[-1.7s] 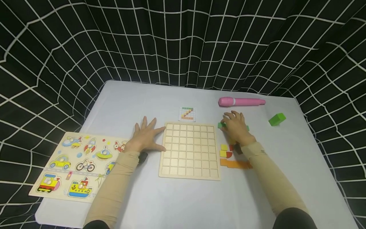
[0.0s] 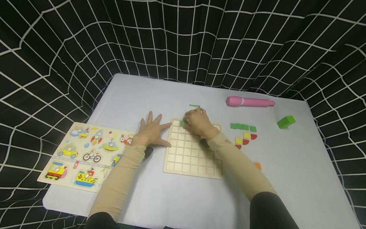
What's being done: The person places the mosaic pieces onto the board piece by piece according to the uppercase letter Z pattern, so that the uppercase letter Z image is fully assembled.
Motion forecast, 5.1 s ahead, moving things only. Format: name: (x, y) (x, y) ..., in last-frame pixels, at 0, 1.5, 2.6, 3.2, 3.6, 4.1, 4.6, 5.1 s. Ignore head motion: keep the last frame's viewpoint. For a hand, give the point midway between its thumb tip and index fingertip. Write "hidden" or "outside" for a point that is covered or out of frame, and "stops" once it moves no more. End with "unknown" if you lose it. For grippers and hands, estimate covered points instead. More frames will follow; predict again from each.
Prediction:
green square tile: (233, 126) (233, 126) (204, 122) (190, 124) stops
right hand: (187, 123) (237, 126) (208, 123) (192, 125) (193, 125) (207, 121) (234, 123) (243, 128)

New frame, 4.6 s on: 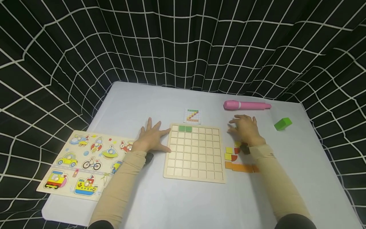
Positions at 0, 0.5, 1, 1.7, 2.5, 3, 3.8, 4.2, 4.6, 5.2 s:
green square tile: (237, 129) (237, 129) (237, 130) (217, 127) (195, 130) stops
green square tile: (243, 130) (243, 130) (243, 130) (243, 130) (243, 130) (243, 130) hidden hidden (245, 131) (231, 128)
right hand: (232, 126) (241, 131) (241, 131) (221, 128) (199, 131) (200, 129) (232, 125) (243, 128) (246, 131) (234, 128)

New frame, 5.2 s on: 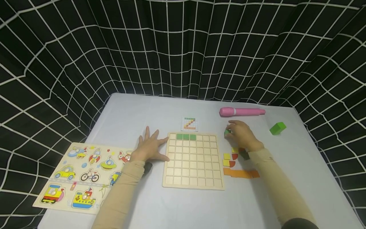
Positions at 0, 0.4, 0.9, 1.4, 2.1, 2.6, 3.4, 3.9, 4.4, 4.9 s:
green square tile: (227, 133) (207, 134) (199, 136) stops
green square tile: (247, 136) (247, 136) (247, 136) (247, 136) hidden hidden (244, 136) (227, 133) (212, 134) (206, 136)
right hand: (230, 133) (209, 135) (200, 137) (201, 136) (230, 133) (247, 135) (246, 137) (230, 134) (214, 136) (208, 138)

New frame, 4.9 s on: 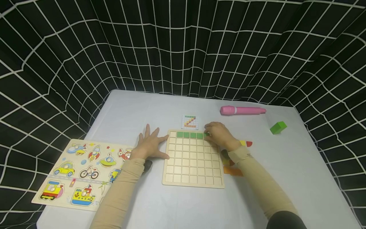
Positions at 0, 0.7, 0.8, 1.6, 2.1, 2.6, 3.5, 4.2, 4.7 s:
red quarter-circle tile: (249, 143) (249, 143) (249, 143) (249, 143) (249, 143) (249, 142) (243, 139) (217, 137) (208, 140)
right hand: (208, 136) (209, 136) (210, 135) (236, 137) (251, 142) (252, 144) (245, 142) (220, 141) (210, 143)

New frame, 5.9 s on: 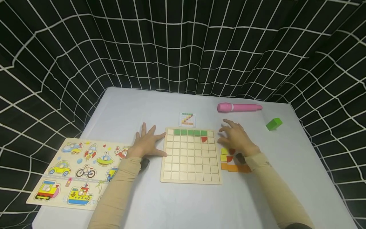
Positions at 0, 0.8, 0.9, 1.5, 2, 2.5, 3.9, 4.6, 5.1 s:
yellow square tile: hidden (239, 139) (239, 139) (233, 135) (216, 136) (201, 137) (197, 138) stops
right hand: (223, 136) (243, 140) (243, 141) (237, 137) (221, 138) (206, 139) (210, 139) (230, 141) (242, 146)

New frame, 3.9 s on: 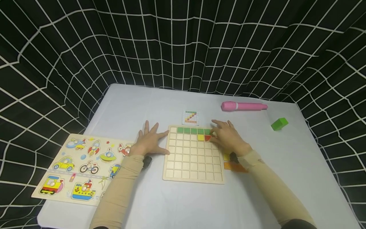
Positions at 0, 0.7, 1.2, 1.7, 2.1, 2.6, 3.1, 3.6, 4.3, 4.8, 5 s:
red quarter-circle tile: hidden hidden (243, 145) (242, 144) (236, 141) (216, 138) (204, 140) (201, 142) stops
right hand: (214, 138) (234, 140) (246, 146) (246, 147) (240, 143) (219, 141) (206, 143) (203, 144) (209, 142) (224, 140) (229, 141)

